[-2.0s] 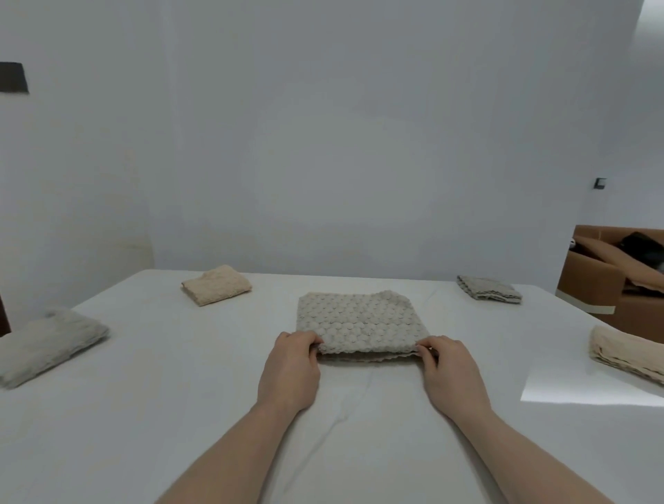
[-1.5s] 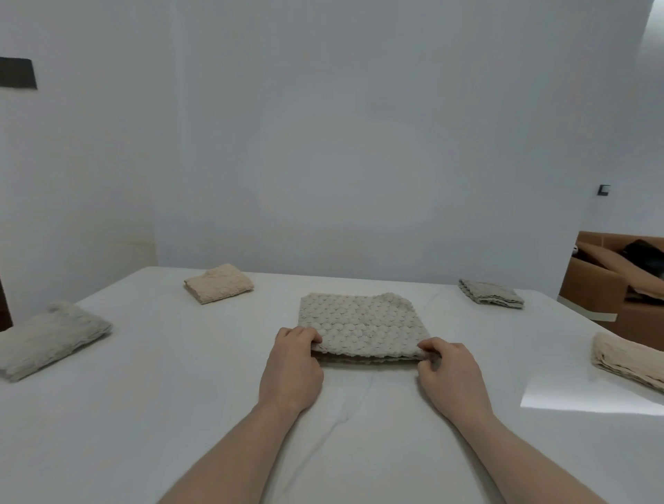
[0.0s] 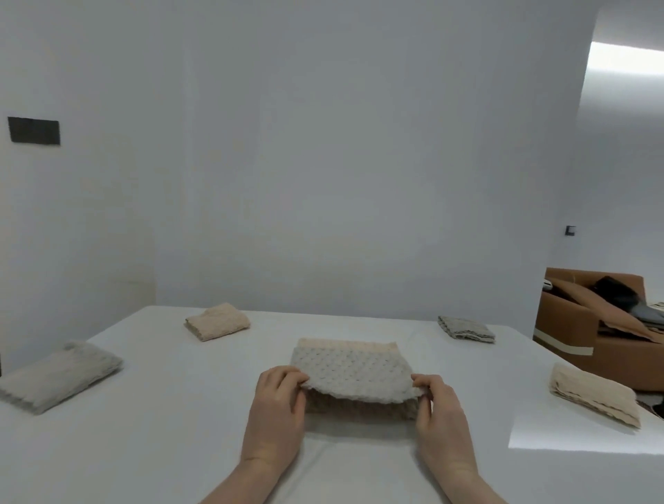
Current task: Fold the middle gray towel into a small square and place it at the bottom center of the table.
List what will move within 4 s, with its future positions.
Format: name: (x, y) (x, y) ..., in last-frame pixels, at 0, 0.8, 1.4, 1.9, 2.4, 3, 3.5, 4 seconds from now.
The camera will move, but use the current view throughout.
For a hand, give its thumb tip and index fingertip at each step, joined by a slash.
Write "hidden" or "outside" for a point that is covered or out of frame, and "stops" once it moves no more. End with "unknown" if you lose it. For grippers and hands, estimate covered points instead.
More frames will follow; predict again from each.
gray textured towel: (355, 378) (346, 384) (342, 459) (342, 471) (346, 457) (344, 486) outside outside
left hand: (298, 398)/(307, 385) (258, 250)/(268, 260) (243, 311)/(232, 341) (281, 348)/(266, 370) (285, 340)/(282, 366) (252, 393)/(266, 395) (237, 470)/(249, 469) outside
right hand: (424, 402)/(410, 386) (448, 281)/(438, 278) (465, 329)/(455, 331) (419, 363)/(416, 363) (417, 352)/(409, 353) (436, 415)/(425, 418) (454, 499)/(441, 500) outside

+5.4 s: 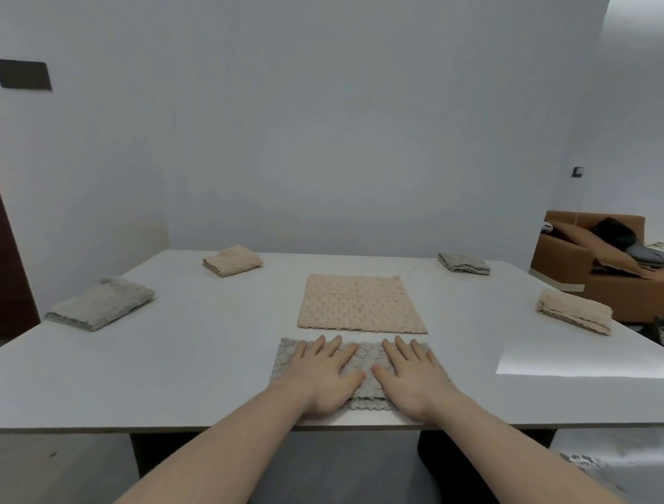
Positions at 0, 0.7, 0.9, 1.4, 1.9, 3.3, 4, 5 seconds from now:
gray textured towel: (365, 370) (367, 342) (367, 339) (367, 352) (351, 358) (364, 360) (351, 354) (329, 354)
left hand: (363, 368)/(354, 338) (366, 338)/(357, 315) (366, 335)/(356, 312) (367, 351)/(354, 325) (308, 346)/(294, 324) (297, 346)/(288, 317) (287, 340)/(287, 314) (304, 354)/(317, 343)
right hand: (376, 361)/(387, 335) (377, 334)/(385, 313) (377, 332)/(386, 311) (380, 347)/(390, 323) (397, 351)/(416, 331) (433, 349)/(438, 342) (373, 303)/(381, 288) (342, 358)/(345, 329)

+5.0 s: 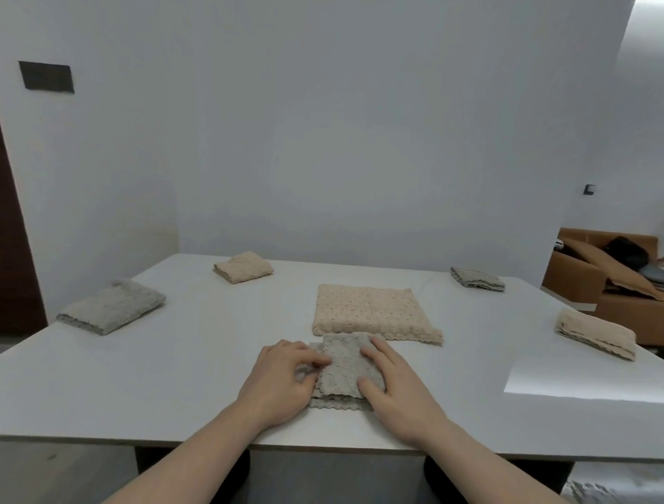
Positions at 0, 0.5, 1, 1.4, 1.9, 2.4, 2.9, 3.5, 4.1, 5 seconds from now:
gray textured towel: (345, 370) (339, 370) (340, 370) (339, 372) (343, 373) (343, 381) (341, 391) (344, 392) (357, 396) (356, 418)
left hand: (320, 370)/(332, 358) (312, 355)/(316, 362) (324, 354)/(321, 344) (322, 357)/(310, 368) (334, 376)/(330, 342) (333, 380)/(326, 338) (328, 370)/(321, 358) (311, 372)/(281, 374) (346, 392)/(343, 389) (346, 424)/(337, 396)
right hand: (360, 376)/(361, 344) (359, 378)/(364, 341) (360, 380)/(362, 343) (365, 376)/(365, 342) (361, 378)/(365, 340) (359, 381)/(367, 340) (353, 371)/(362, 353) (398, 356)/(411, 358) (383, 344)/(377, 346) (405, 404)/(368, 381)

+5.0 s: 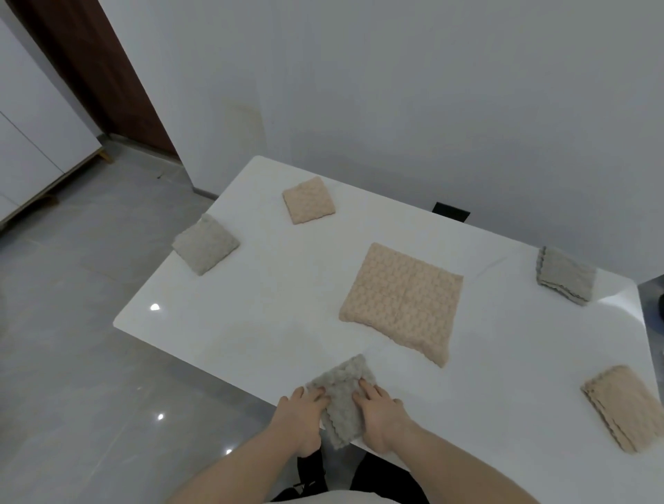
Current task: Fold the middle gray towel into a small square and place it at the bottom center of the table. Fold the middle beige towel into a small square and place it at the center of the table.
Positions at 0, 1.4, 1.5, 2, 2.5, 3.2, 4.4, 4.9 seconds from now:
beige textured towel: (406, 300) (405, 304) (420, 309) (452, 377) (464, 407) (446, 454) (453, 390) (456, 399)
left hand: (317, 430)/(327, 394) (358, 328)/(366, 309) (379, 331)/(385, 307) (455, 359)/(441, 351) (444, 370)/(436, 384) (406, 411)/(386, 412) (428, 342)/(420, 351) (417, 358)/(416, 369)
right hand: (362, 428)/(355, 388) (447, 311)/(439, 304) (458, 301)/(453, 297) (486, 334)/(495, 316) (554, 427)/(566, 402) (544, 485)/(530, 485) (498, 400)/(503, 396) (506, 419)/(501, 420)

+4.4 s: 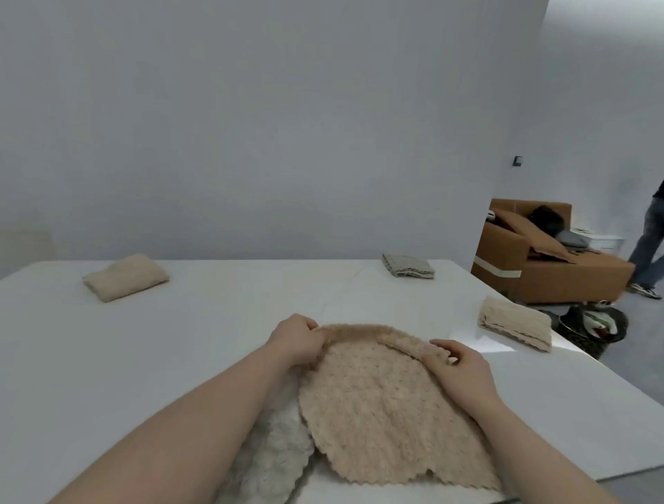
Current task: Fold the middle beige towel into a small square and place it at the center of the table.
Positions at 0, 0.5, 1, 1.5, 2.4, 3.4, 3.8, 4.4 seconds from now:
beige textured towel: (389, 407) (395, 415) (402, 414) (402, 410) (399, 384) (401, 398) (401, 401) (397, 402)
left hand: (325, 331)/(321, 350) (320, 348)/(325, 363) (326, 356)/(333, 331) (328, 367)/(330, 321) (324, 338)/(330, 316) (329, 367)/(328, 379) (333, 394)/(327, 397) (329, 414)/(321, 413)
right hand: (425, 349)/(426, 343) (446, 361)/(442, 365) (466, 353)/(460, 368) (468, 351)/(459, 355) (470, 322)/(464, 325) (467, 376)/(458, 364) (472, 394)/(468, 390) (470, 412)/(467, 412)

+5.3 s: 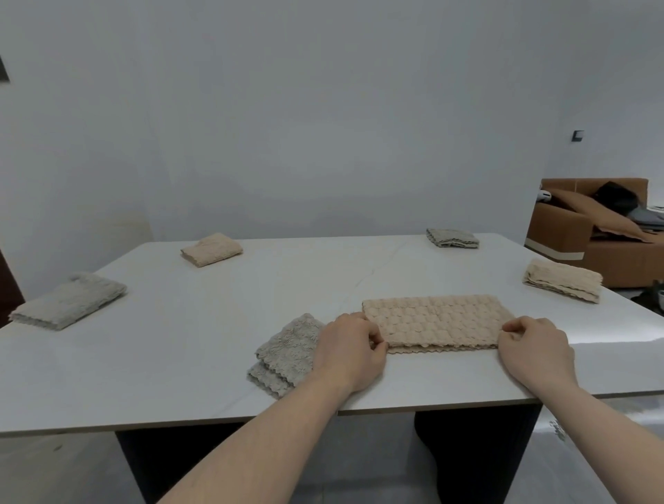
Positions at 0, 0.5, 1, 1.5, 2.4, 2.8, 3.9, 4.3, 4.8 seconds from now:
beige textured towel: (437, 323) (438, 323) (439, 322) (437, 323) (429, 316) (395, 314) (393, 319) stops
left hand: (386, 336)/(381, 343) (394, 338)/(371, 350) (410, 334)/(391, 307) (398, 323)/(386, 300) (377, 311)/(376, 293) (368, 293)/(369, 318) (367, 307)/(365, 321) (362, 317)/(363, 326) (377, 316)/(380, 291)
right hand: (509, 335)/(502, 331) (514, 333)/(507, 332) (489, 321)/(510, 319) (498, 318)/(514, 322) (463, 277)/(476, 254) (400, 318)/(402, 286) (414, 321)/(413, 303) stops

